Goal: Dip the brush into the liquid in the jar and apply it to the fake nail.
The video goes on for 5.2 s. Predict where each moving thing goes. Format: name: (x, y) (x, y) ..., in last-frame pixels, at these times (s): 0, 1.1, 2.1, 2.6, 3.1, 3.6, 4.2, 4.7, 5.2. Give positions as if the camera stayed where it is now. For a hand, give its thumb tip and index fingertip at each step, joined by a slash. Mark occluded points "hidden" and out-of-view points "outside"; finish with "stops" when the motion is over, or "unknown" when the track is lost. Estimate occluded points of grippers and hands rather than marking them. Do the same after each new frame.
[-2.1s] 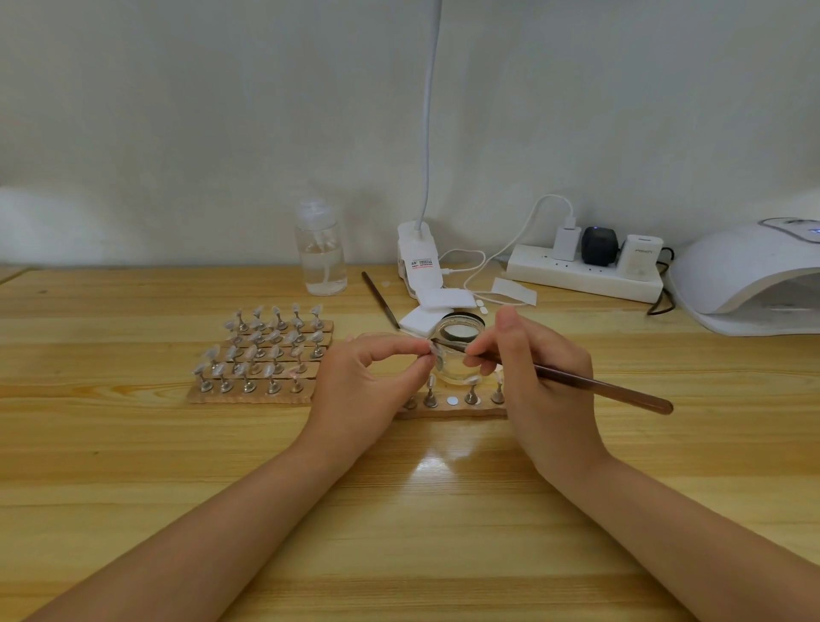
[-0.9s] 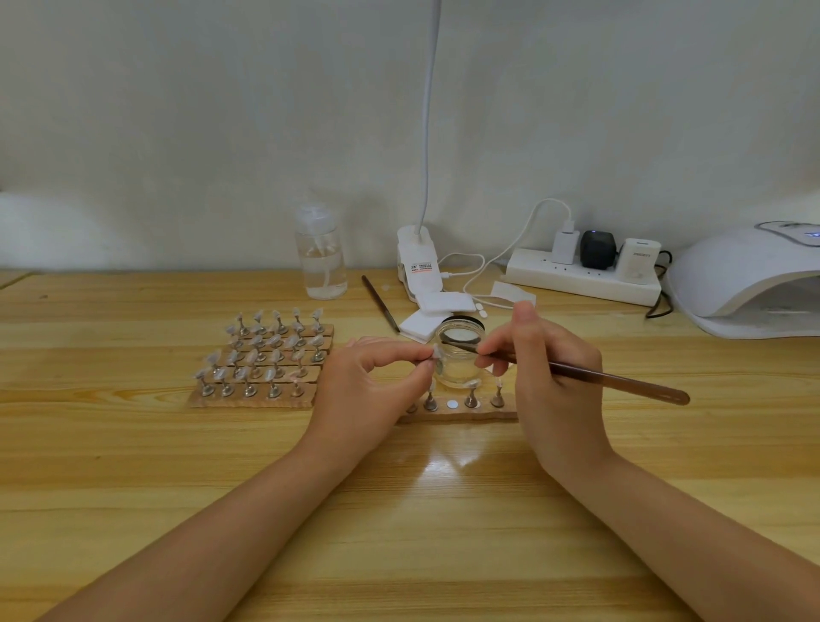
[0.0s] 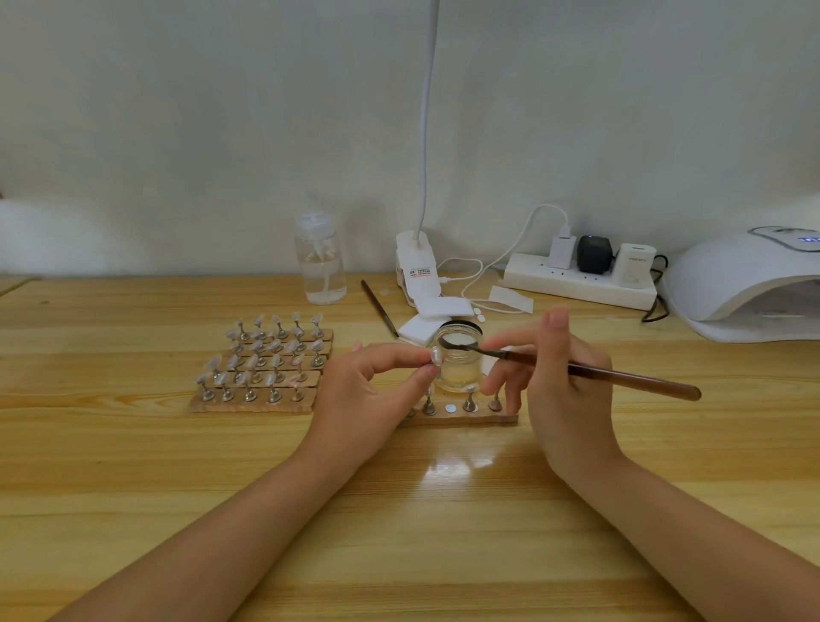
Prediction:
brown-handled nail brush: (574, 369) (509, 390) (506, 402) (526, 375) (520, 409) (519, 414) (515, 412) (600, 320) (498, 290)
fake nail on small metal stand: (434, 359) (444, 364) (450, 396) stops
fake nail on small metal stand: (470, 399) (470, 399) (470, 399) (470, 399) (470, 394) (468, 395) (453, 385) (434, 362) (430, 359)
left hand: (442, 364)/(448, 353) (459, 375)/(464, 361) (450, 414)/(443, 363) (447, 414)/(441, 369) (448, 415)/(442, 373) (449, 414)/(446, 370) (466, 395)/(474, 376) (435, 366)/(441, 337) (431, 366)/(440, 339)
right hand: (547, 303)/(482, 342) (436, 373)/(447, 342) (438, 403)/(448, 375) (463, 373)/(473, 341) (458, 402)/(467, 374) (462, 396)/(465, 376) (452, 385)/(456, 360) (541, 286)/(503, 311) (438, 304)/(471, 317)

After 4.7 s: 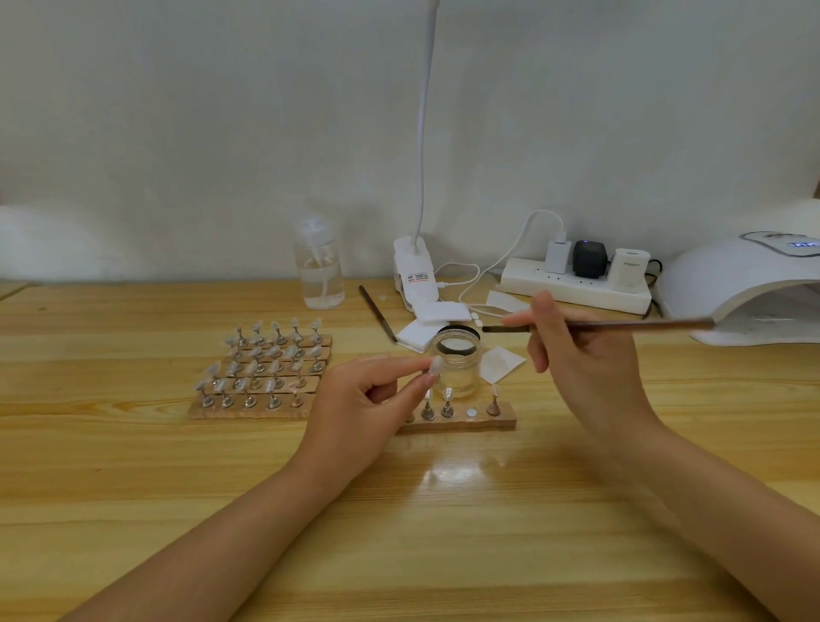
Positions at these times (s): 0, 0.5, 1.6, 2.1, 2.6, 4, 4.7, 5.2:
brown-handled nail brush: (596, 326) (496, 296) (555, 283) (555, 292) (568, 319) (552, 403) (547, 402) (544, 398)
left hand: (434, 372)/(439, 343) (430, 372)/(439, 345) (424, 369)/(434, 353) (421, 371)/(426, 364) (420, 371)/(431, 359) (419, 373)/(434, 361) stops
right hand: (537, 293)/(501, 317) (437, 309)/(469, 323) (501, 277)/(520, 298) (504, 282)/(523, 305) (519, 282)/(503, 306) (498, 345)/(468, 384) (494, 343)/(459, 376) (501, 337)/(463, 365)

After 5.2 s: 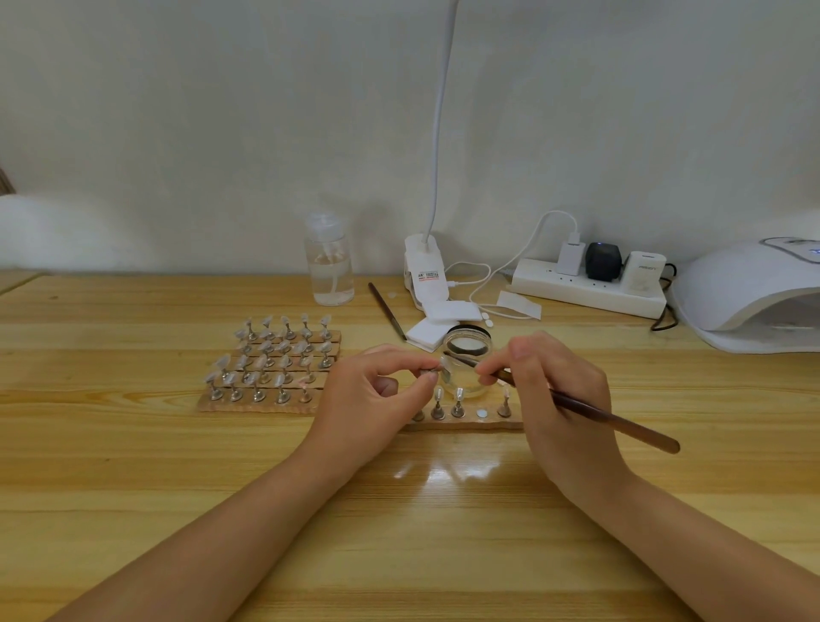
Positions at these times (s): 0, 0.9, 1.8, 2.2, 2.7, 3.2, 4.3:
brown-handled nail brush: (561, 400) (583, 399) (561, 411) (556, 405) (570, 409) (557, 406) (571, 403)
left hand: (433, 374)/(448, 364) (434, 368)/(442, 366) (437, 376)/(433, 372) stops
right hand: (518, 337)/(478, 365) (543, 334)/(490, 369) (513, 346)/(470, 384) (511, 342)/(467, 371) (524, 343)/(476, 387) (509, 343)/(468, 379) (525, 341)/(475, 391)

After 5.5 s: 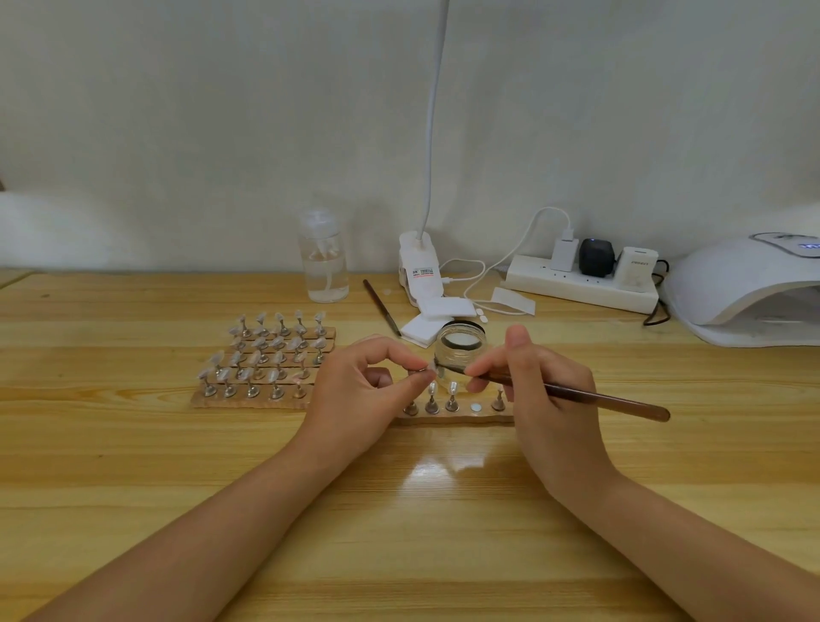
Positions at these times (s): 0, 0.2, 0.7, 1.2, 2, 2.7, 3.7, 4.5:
left hand: (435, 374)/(430, 372) (434, 373)/(429, 373) (435, 377)/(431, 375) (435, 376)/(433, 374) (436, 373)/(434, 372) (430, 366)/(439, 357) stops
right hand: (505, 330)/(462, 369) (514, 330)/(465, 383) (507, 333)/(463, 374) (521, 318)/(469, 364) (506, 327)/(463, 367) (530, 333)/(475, 364) (521, 328)/(473, 360) (507, 328)/(467, 356)

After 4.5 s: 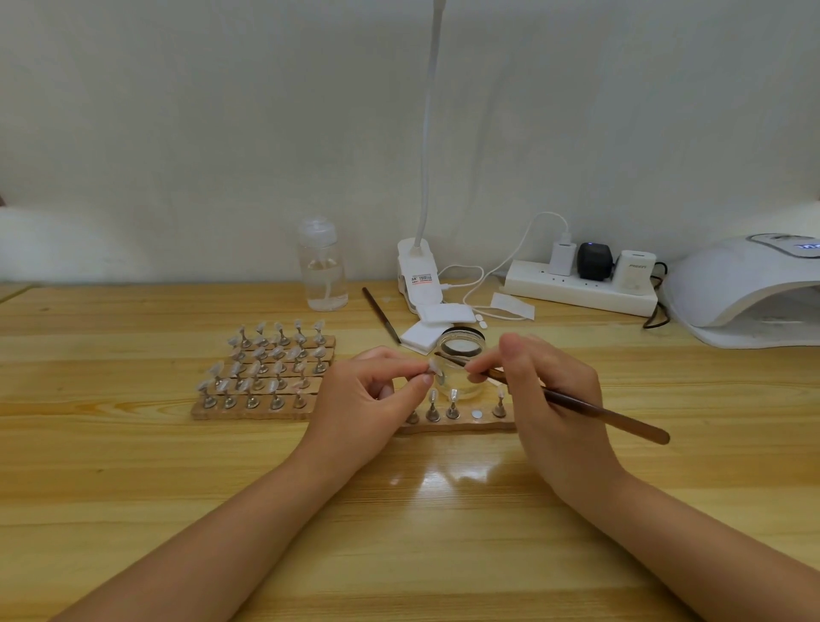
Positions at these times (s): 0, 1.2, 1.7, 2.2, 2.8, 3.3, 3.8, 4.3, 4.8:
right hand: (506, 335)/(467, 364) (509, 335)/(467, 375) (509, 332)/(462, 363) (522, 338)/(472, 387) (512, 337)/(461, 379) (514, 333)/(463, 368) (519, 339)/(466, 386) (509, 337)/(464, 375) (503, 335)/(463, 367)

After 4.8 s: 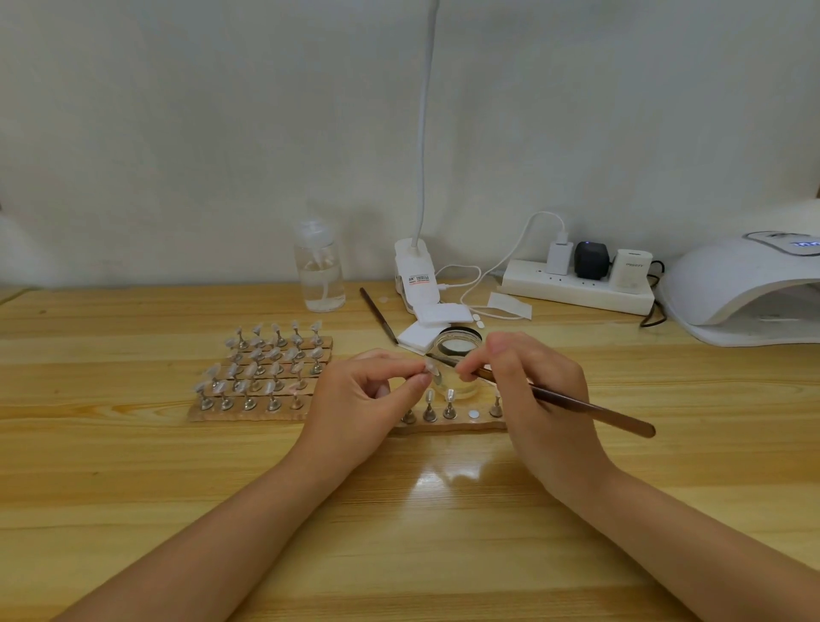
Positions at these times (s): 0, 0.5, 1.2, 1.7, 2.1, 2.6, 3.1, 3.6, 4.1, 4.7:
brown-handled nail brush: (539, 394) (562, 395) (561, 395) (552, 399) (570, 378) (501, 393) (553, 353) (538, 397) (532, 399) (551, 393)
fake nail on small metal stand: (429, 369) (430, 369) (430, 371) (430, 372) (429, 370) (437, 380) (484, 335) (474, 401) stops
left hand: (427, 377)/(438, 369) (429, 378)/(440, 370) (429, 378)/(439, 369) (427, 378)/(437, 371) (438, 378)/(444, 366) (445, 391)/(458, 386) (462, 408)/(447, 352) (455, 424)/(446, 367) stops
right hand: (498, 335)/(458, 366) (514, 329)/(472, 375) (516, 328)/(470, 372) (502, 334)/(465, 384) (548, 315)/(485, 339) (426, 395)/(438, 357) (474, 347)/(494, 318) (466, 403)/(477, 375) (463, 413)/(477, 383) (488, 402)/(498, 375)

